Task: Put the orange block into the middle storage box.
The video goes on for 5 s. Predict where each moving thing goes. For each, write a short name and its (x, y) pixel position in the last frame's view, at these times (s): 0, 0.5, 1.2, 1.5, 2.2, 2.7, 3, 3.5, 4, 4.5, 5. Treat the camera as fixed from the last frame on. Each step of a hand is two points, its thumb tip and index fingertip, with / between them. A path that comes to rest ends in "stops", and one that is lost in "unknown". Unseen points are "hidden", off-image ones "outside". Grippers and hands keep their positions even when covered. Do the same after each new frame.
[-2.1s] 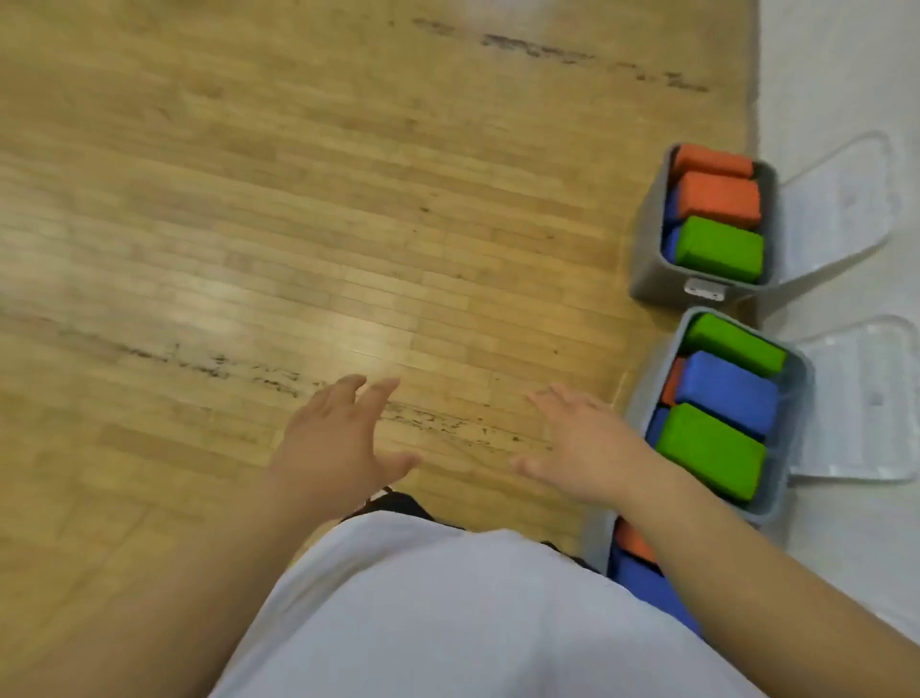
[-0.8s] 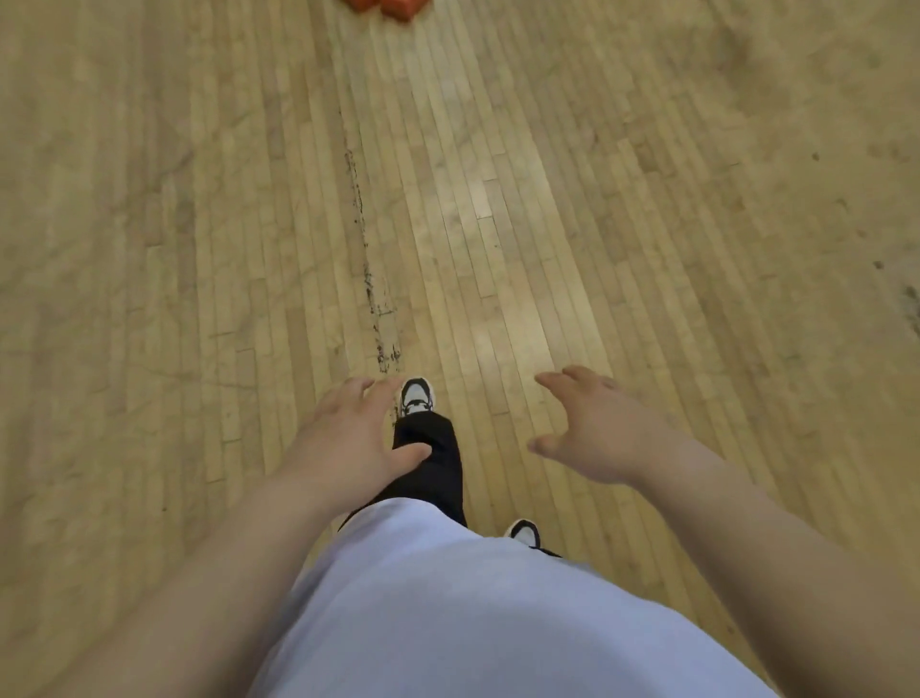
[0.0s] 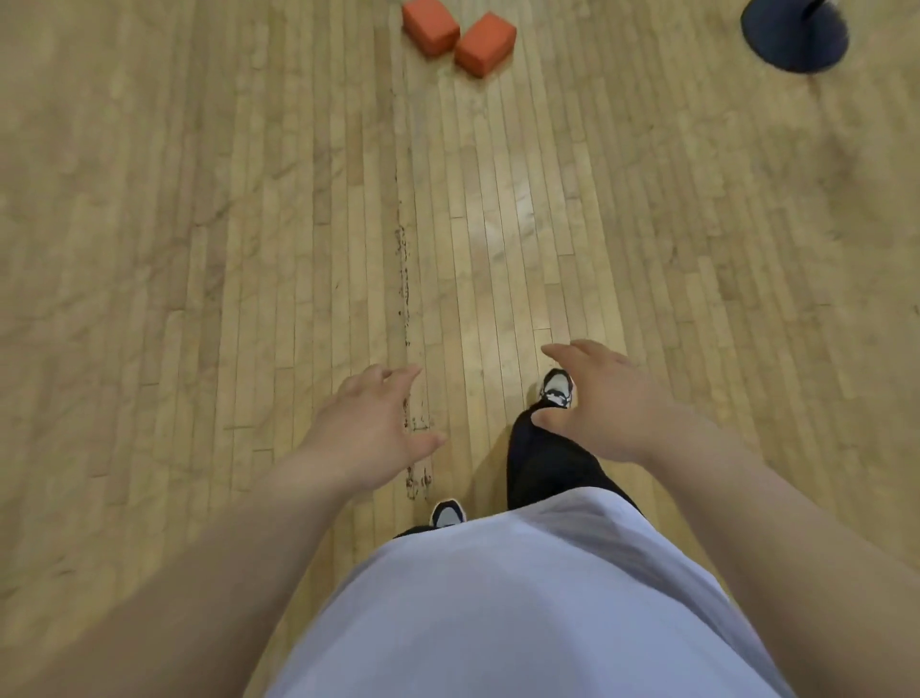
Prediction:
orange foam block: (430, 26) (430, 26) (430, 26) (430, 26) (430, 26) (424, 23) (432, 24) (447, 5) outside outside outside
orange foam block: (486, 45) (486, 45) (486, 45) (486, 45) (486, 45) (486, 45) (486, 45) (481, 46) outside outside outside
left hand: (444, 430)/(415, 358) (455, 144)/(416, 107) outside outside outside (427, 10)/(403, 12) (433, 2)/outside outside outside outside outside
right hand: (533, 412)/(545, 342) (536, 119)/(524, 71) outside outside outside (444, 9)/outside (447, 17)/(450, 13) (482, 26)/(491, 27) outside outside outside

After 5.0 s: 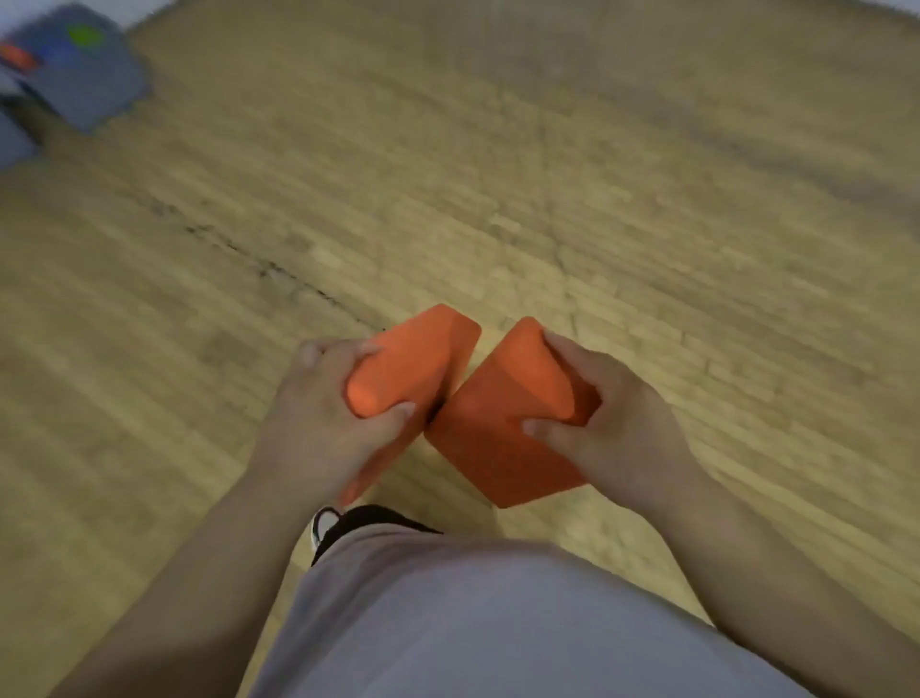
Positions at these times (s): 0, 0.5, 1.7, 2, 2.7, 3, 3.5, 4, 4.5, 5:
orange foam block: (413, 377) outside outside outside outside outside outside outside outside outside
orange foam block: (515, 414) outside outside outside outside outside outside (43, 29) (52, 48) (54, 50)
left hand: (413, 412)/(383, 346) outside outside outside outside outside outside outside outside outside
right hand: (527, 429)/(548, 328) outside outside outside outside outside outside outside (7, 24)/(4, 19) (11, 26)/(9, 21)

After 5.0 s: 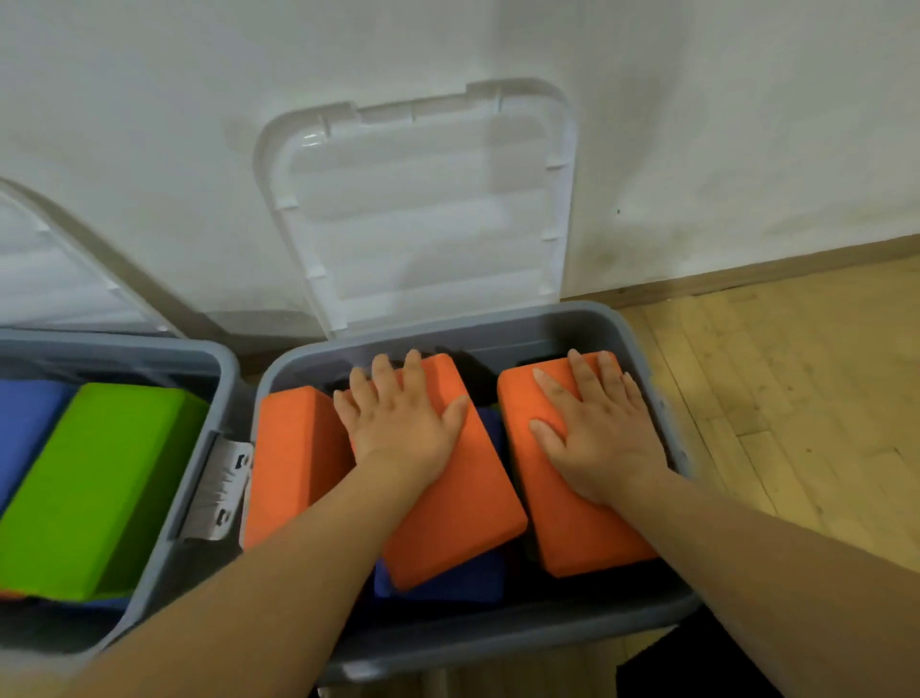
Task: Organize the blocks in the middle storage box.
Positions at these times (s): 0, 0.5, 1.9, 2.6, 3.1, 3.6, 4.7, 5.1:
orange foam block: (436, 472) (418, 503) (462, 523) (446, 486) (462, 486) (433, 481) (381, 481) (381, 481)
orange foam block: (579, 463) (592, 544) stops
orange foam block: (292, 461) (292, 461) (297, 367) (558, 408) (617, 420) (587, 407) (568, 419) (568, 419)
blue foam block: hidden hidden (344, 648) (344, 648) (344, 648) (344, 648) (253, 559) (287, 555)
left hand: (460, 395)/(414, 353) (441, 549)/(387, 459) (323, 473)/(224, 375) (523, 540)/(497, 447) (491, 559)/(458, 463) (406, 591)/(415, 468) (241, 529)/(264, 429) (237, 542)/(247, 432)
right hand: (538, 418)/(547, 364) (482, 506)/(468, 441) (449, 442)/(484, 357) (562, 447)/(603, 372) (512, 471)/(541, 379) (463, 498)/(465, 409) (326, 465)/(344, 424) (324, 459)/(349, 416)

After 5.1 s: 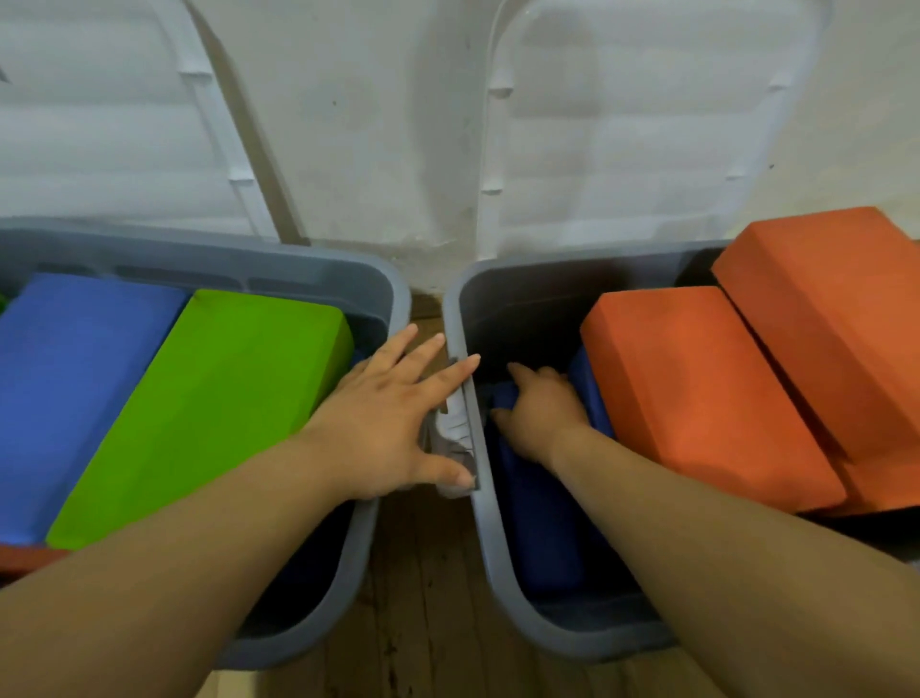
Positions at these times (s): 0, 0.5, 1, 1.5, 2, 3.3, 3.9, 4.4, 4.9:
orange foam block: (704, 396) (704, 396) (704, 396) (704, 396) (693, 414) (624, 276) (626, 295) (561, 314) (532, 345)
blue foam block: (535, 496) (567, 497) (648, 503) (621, 538) (599, 504) (582, 496) (553, 515) (555, 505) (558, 508)
left hand: (477, 479)/(479, 346) (492, 383)/(474, 313) (595, 394)/(560, 323) (566, 486)/(545, 436) (611, 495)/(595, 395) (634, 330)/(621, 175) (669, 343)/(633, 185) (619, 336)/(567, 215) (578, 328)/(513, 250)
right hand: (496, 406)/(511, 362) (571, 411)/(583, 322) (618, 494)/(613, 343) (663, 492)/(625, 425) (664, 466)/(684, 355) (599, 457)/(608, 386) (561, 542)/(536, 449) (566, 529)/(541, 443) (583, 532)/(550, 447)

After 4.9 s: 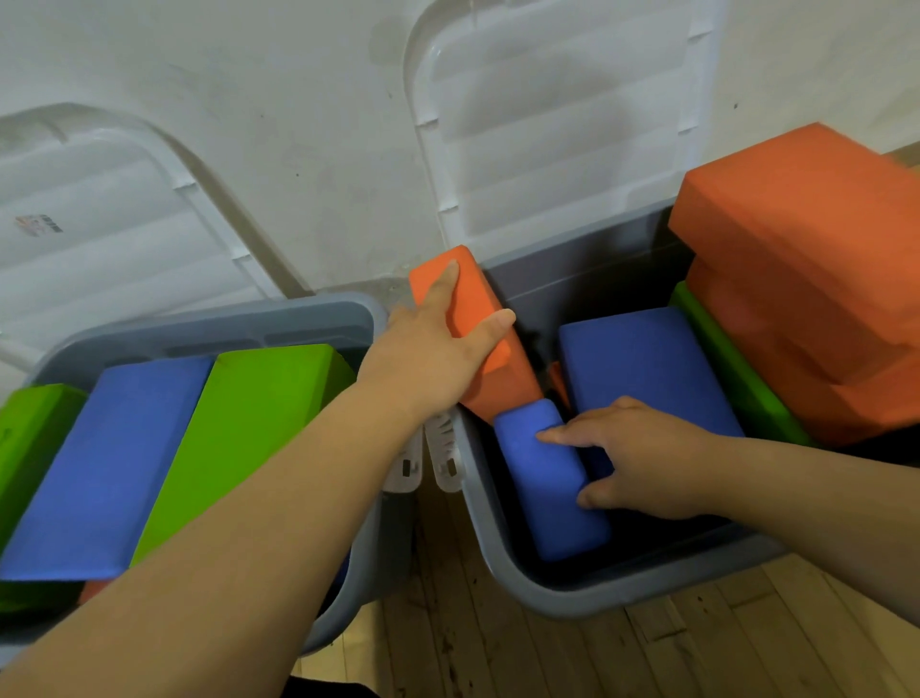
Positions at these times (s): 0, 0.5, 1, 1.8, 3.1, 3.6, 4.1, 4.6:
orange foam block: (477, 334) (482, 333) (504, 315) (515, 329) (517, 344) (521, 331) (514, 340) (510, 350)
blue foam block: (647, 389) (647, 389) (647, 389) (647, 389) (647, 389) (647, 389) (661, 389) (676, 407)
left hand: (513, 310)/(452, 256) (484, 351)/(468, 273) (499, 341)/(484, 281) (509, 360)/(493, 304) (529, 379)/(529, 344) (545, 380)/(547, 326) (527, 382)/(534, 340) (526, 392)/(524, 348)
right hand: (575, 497)/(535, 424) (529, 330)/(519, 281) (531, 336)/(516, 283) (556, 332)/(544, 297) (598, 389)/(604, 315) (587, 378)/(609, 300) (586, 385)/(612, 301) (628, 355)/(634, 250)

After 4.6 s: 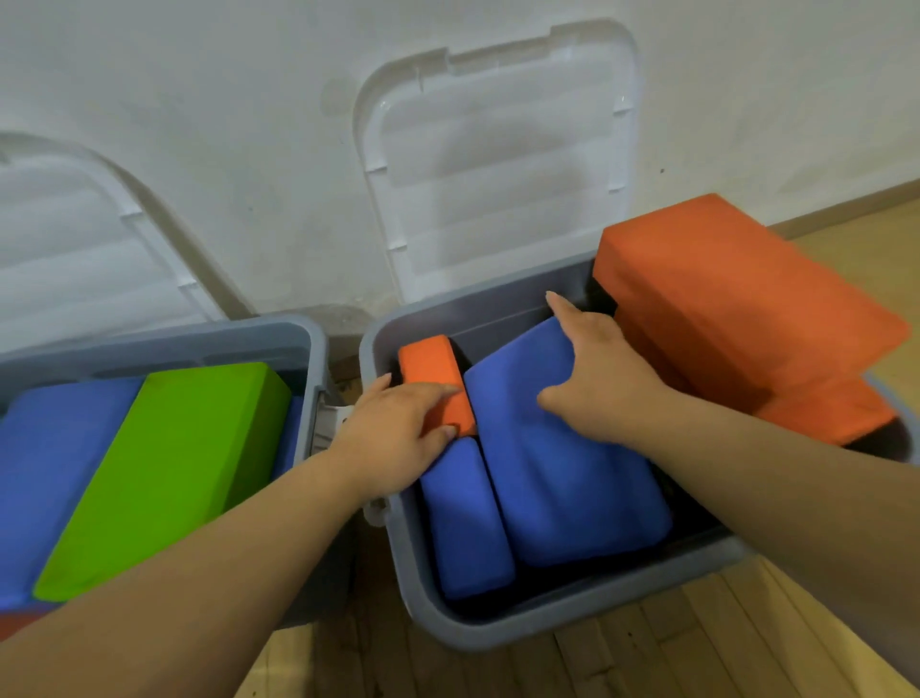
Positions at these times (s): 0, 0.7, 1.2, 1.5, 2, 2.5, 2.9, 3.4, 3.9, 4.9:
orange foam block: (437, 383) (443, 417) stops
blue foam block: (563, 443) (512, 354) (378, 387) (350, 417) (355, 415) (363, 419) (386, 424) (381, 484) stops
orange foam block: (474, 410) (474, 410) (474, 410) (474, 410) (559, 472) (550, 469) (547, 332) (501, 130) (389, 312) (355, 347)
left hand: (455, 424)/(457, 380) (455, 374)/(412, 286) (416, 368)/(363, 294) (434, 391)/(421, 334) (435, 389)/(435, 344) (447, 392)/(422, 336) (428, 346)/(383, 283) (400, 286)/(324, 234) (388, 310)/(357, 246) (447, 358)/(436, 298)
right hand: (549, 390)/(557, 292) (557, 276)/(580, 193) (461, 341)/(470, 281) (498, 360)/(507, 314) (530, 449)/(559, 383) (550, 444)/(559, 355) (530, 320)/(564, 212) (549, 179)/(646, 40) (468, 276)/(502, 229) (536, 471)/(528, 388)

